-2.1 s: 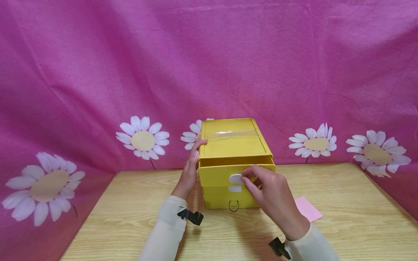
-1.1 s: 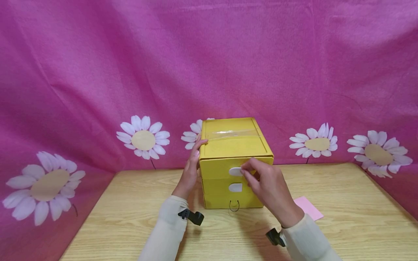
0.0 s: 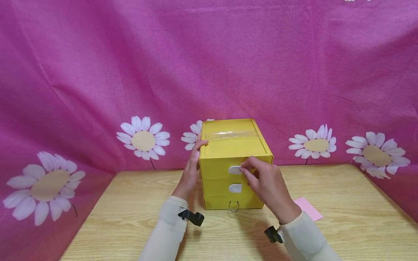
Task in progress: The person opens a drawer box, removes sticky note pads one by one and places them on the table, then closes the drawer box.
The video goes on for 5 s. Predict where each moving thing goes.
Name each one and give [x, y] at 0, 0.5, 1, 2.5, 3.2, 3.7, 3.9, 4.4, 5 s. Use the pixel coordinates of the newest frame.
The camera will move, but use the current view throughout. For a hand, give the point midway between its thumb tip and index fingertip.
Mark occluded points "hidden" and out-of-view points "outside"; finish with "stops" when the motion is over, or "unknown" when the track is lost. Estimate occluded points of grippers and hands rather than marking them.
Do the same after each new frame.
right hand: [243, 169] [242, 169] [245, 170] [244, 184] [242, 185] [243, 185] [243, 186] [244, 188] [244, 191]

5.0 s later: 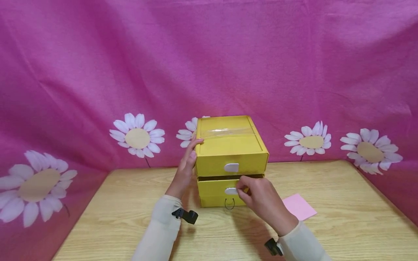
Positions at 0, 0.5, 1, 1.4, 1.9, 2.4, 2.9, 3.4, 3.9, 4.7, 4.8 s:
yellow drawer with white handle: [231, 188] [231, 190] [231, 192] [232, 194] [232, 196] [233, 197] [233, 199] [233, 200] [233, 202] [234, 206] [234, 206]
right hand: [240, 189] [241, 192] [242, 197] [243, 201] [245, 204] [245, 208] [246, 210] [246, 214] [247, 217] [247, 224] [247, 225]

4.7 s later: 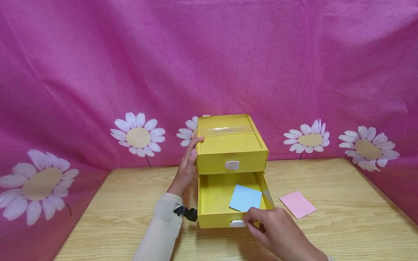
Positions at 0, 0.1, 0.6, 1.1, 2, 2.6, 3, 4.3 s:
right hand: [248, 220] [248, 221] [248, 222] [249, 222] [252, 199] [245, 199] [244, 200] [239, 197]

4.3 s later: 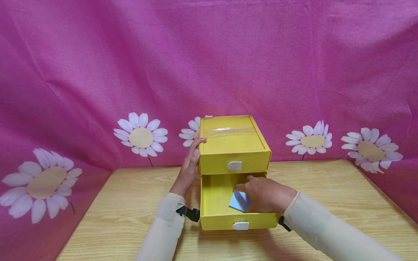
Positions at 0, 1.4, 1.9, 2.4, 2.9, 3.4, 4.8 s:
blue sticky note pad: [242, 200] [240, 196] [241, 194] [244, 191] [253, 188] [267, 191] [297, 191]
right hand: [241, 198] [239, 196] [239, 194] [242, 193] [251, 189] [264, 191] [292, 190]

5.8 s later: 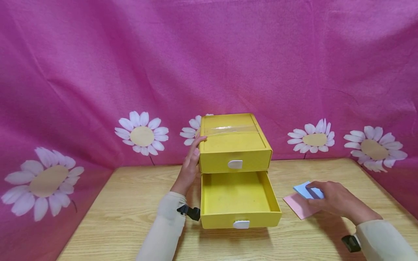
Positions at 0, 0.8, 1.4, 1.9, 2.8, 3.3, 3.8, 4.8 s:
blue sticky note pad: [309, 191] [316, 194] [318, 193] [319, 194] [320, 194] [323, 197] stops
right hand: [305, 191] [312, 195] [314, 196] [314, 196] [314, 196] [313, 194] [305, 184] [278, 183]

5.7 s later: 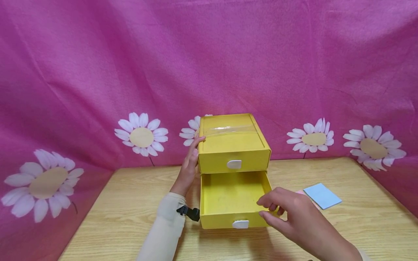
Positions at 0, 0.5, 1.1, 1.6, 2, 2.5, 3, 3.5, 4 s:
yellow drawer with white handle: [238, 202] [238, 202] [238, 203] [238, 202] [238, 201] [237, 198] [236, 195] [235, 192] [235, 188]
right hand: [260, 208] [249, 218] [249, 221] [249, 222] [249, 218] [246, 212] [244, 206] [244, 198] [243, 191]

